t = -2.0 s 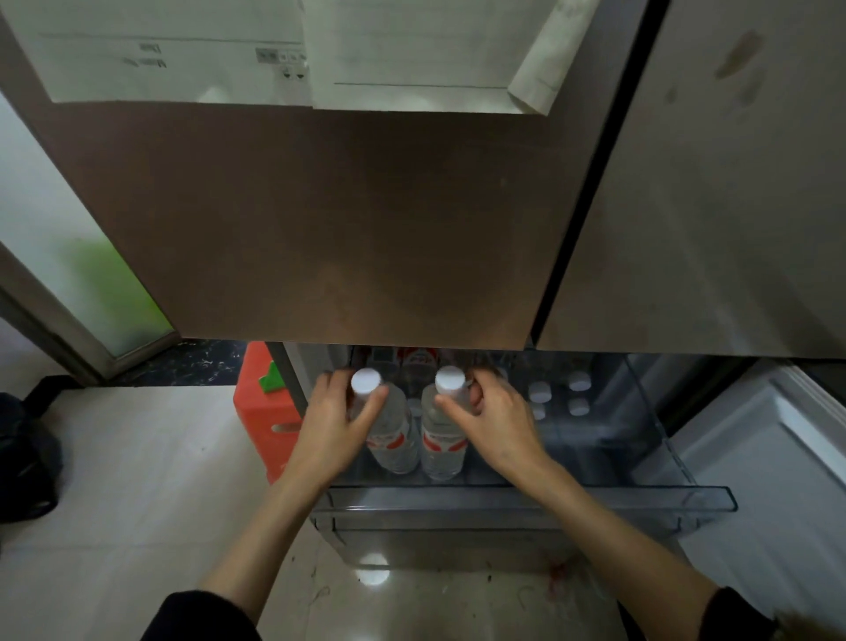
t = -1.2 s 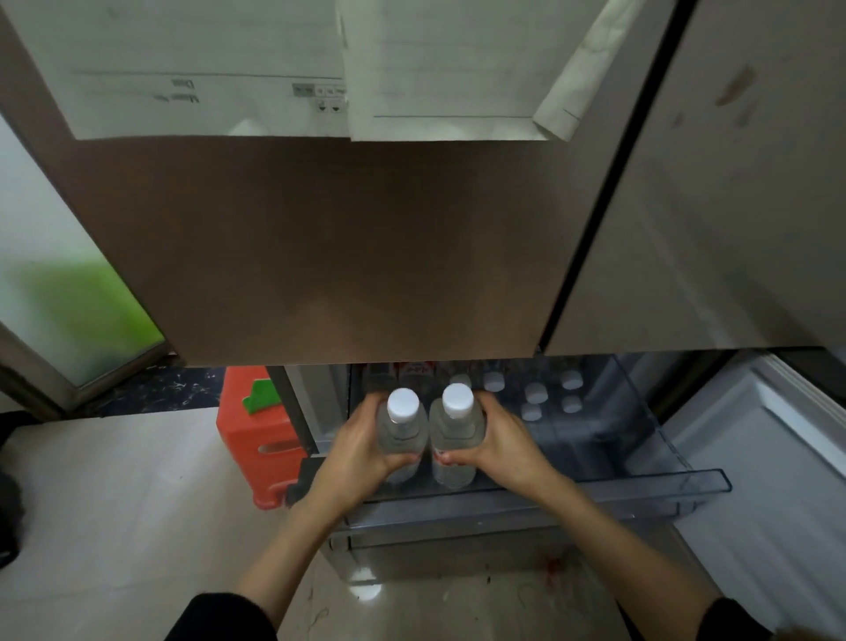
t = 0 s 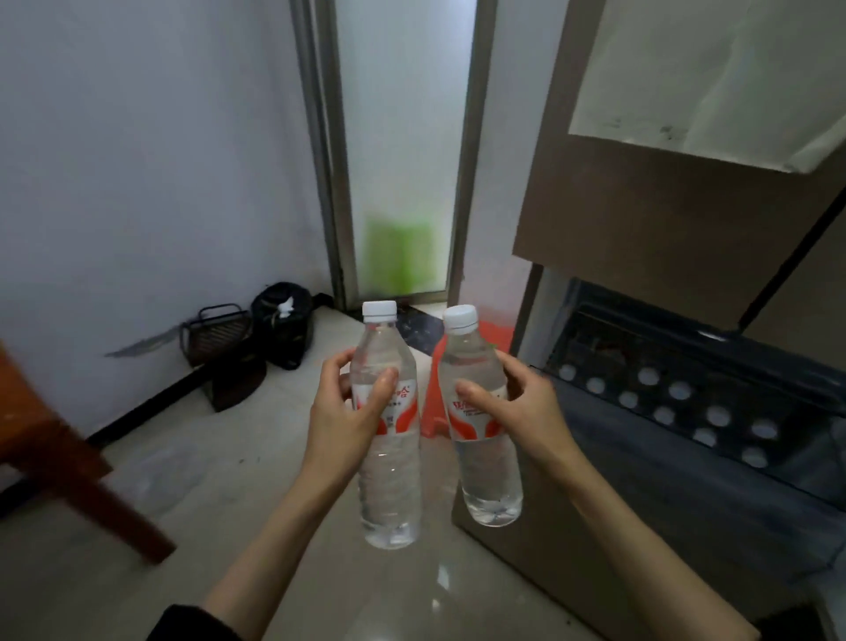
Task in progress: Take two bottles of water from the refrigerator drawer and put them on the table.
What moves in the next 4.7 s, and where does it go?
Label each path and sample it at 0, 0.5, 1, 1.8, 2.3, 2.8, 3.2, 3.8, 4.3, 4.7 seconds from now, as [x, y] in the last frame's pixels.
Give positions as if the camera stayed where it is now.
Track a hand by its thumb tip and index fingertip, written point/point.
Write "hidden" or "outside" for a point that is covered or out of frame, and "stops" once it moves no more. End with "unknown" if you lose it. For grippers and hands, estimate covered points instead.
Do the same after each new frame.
clear water bottle with red label: [387, 430] outside outside outside outside outside outside outside outside hidden
clear water bottle with red label: [480, 420] [20, 481] outside outside outside outside outside outside outside hidden
left hand: [391, 371]/[370, 348] outside outside outside outside outside outside outside outside [24, 360]/[74, 290]
right hand: [456, 385]/[467, 354] outside outside outside outside outside outside outside outside/[12, 225] [87, 395]/[141, 325]

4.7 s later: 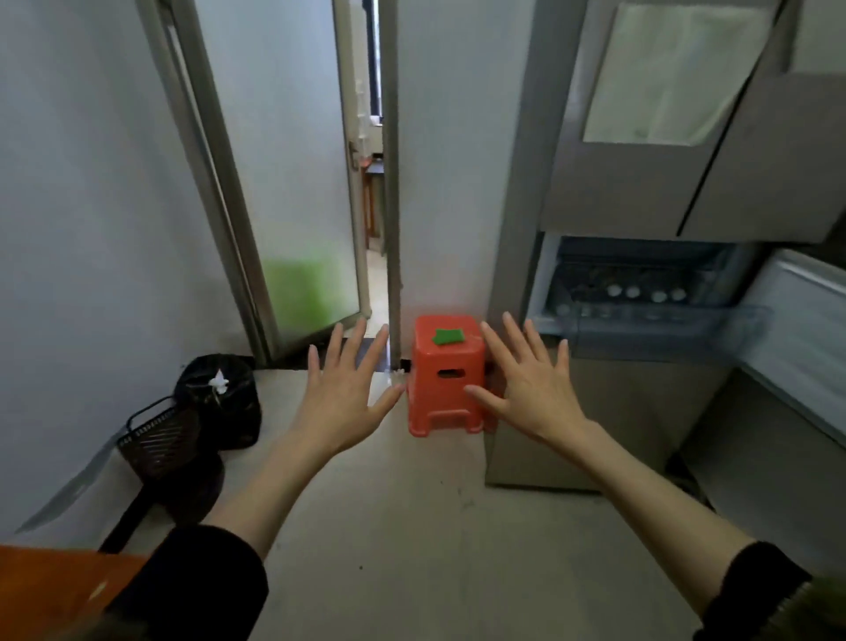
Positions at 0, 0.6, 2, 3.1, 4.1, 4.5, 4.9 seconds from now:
left hand: [407, 378]/[382, 320] [667, 344]/[647, 300] [623, 292]/[628, 284] [615, 277]/[610, 276] [630, 270]/[613, 273] [638, 295]/[614, 275] [634, 290]/[614, 270]
right hand: [465, 384]/[484, 315] [736, 351]/[762, 302] [645, 291]/[637, 292] [649, 284]/[650, 292] [643, 273]/[648, 271] [644, 292]/[638, 277] [648, 292]/[647, 272]

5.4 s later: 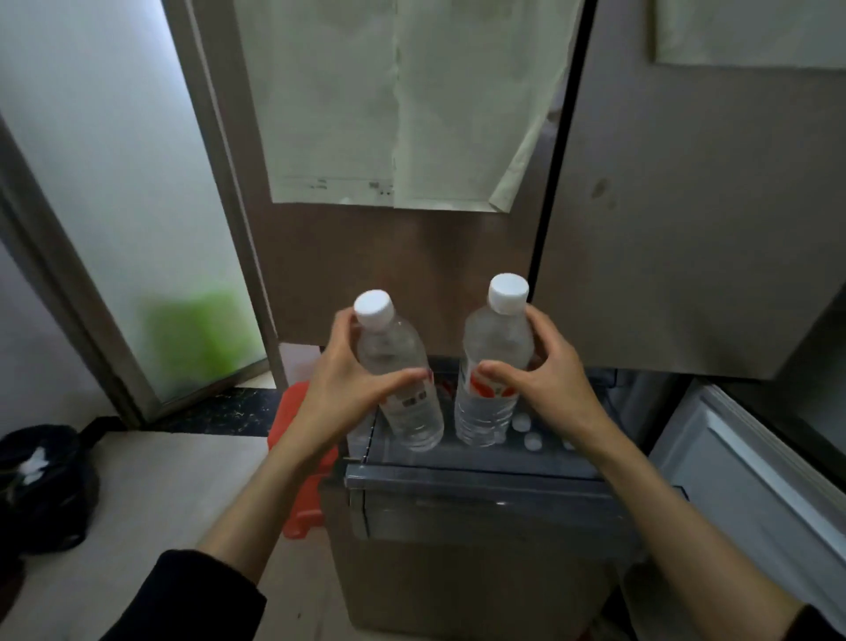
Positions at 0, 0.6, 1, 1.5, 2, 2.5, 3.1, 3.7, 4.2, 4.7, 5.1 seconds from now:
clear water bottle with red label: [399, 374] outside hidden hidden hidden hidden hidden hidden hidden hidden hidden
clear water bottle with red label: [493, 363] outside hidden hidden hidden hidden hidden hidden hidden hidden hidden
left hand: [428, 378]/[385, 311] [125, 638]/[96, 623] unknown
right hand: [475, 366]/[500, 299] [267, 606]/[278, 506] unknown

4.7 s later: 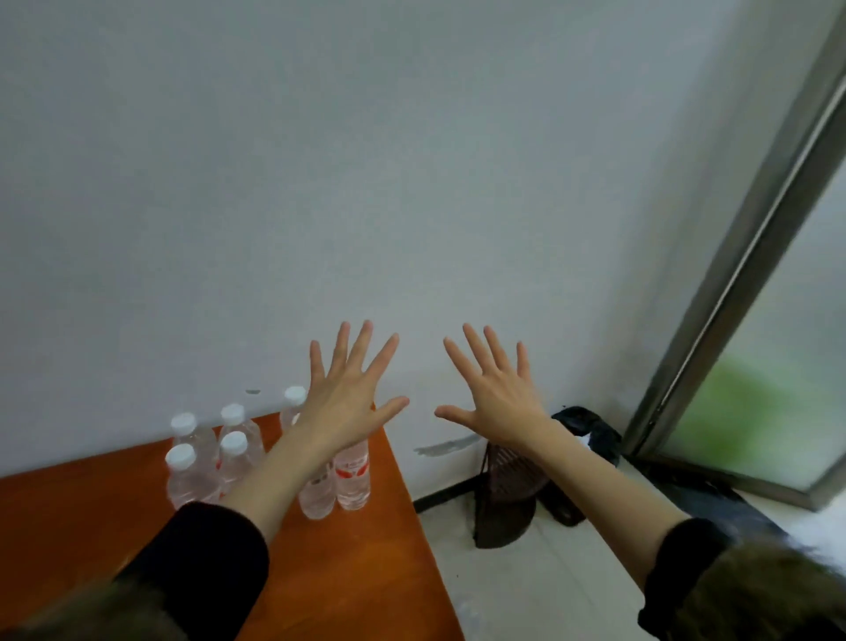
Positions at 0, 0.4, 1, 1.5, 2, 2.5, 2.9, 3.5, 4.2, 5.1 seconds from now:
left hand: [410, 391]/[395, 326] [574, 496]/[570, 393] unknown
right hand: [433, 403]/[448, 329] [626, 518]/[683, 420] unknown

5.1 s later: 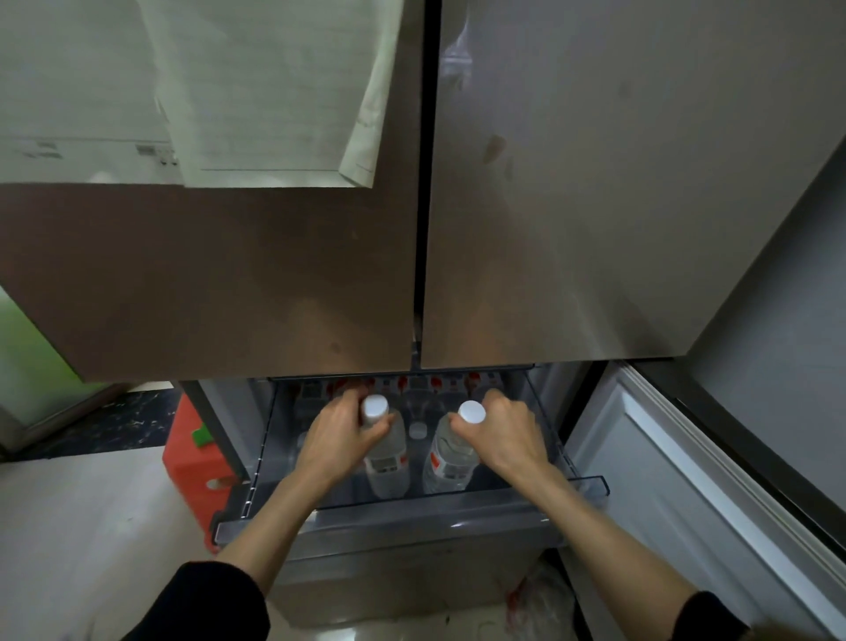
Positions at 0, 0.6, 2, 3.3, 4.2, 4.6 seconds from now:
clear water bottle with red label: [385, 449] [395, 444] [254, 635] hidden hidden hidden
clear water bottle with red label: [453, 452] [442, 444] [370, 629] hidden hidden hidden
left hand: [393, 411]/[373, 396] [417, 452]/[398, 399] [233, 578]/[189, 473] unknown
right hand: [452, 407]/[484, 406] [439, 453]/[452, 403] [334, 540]/[346, 485] unknown

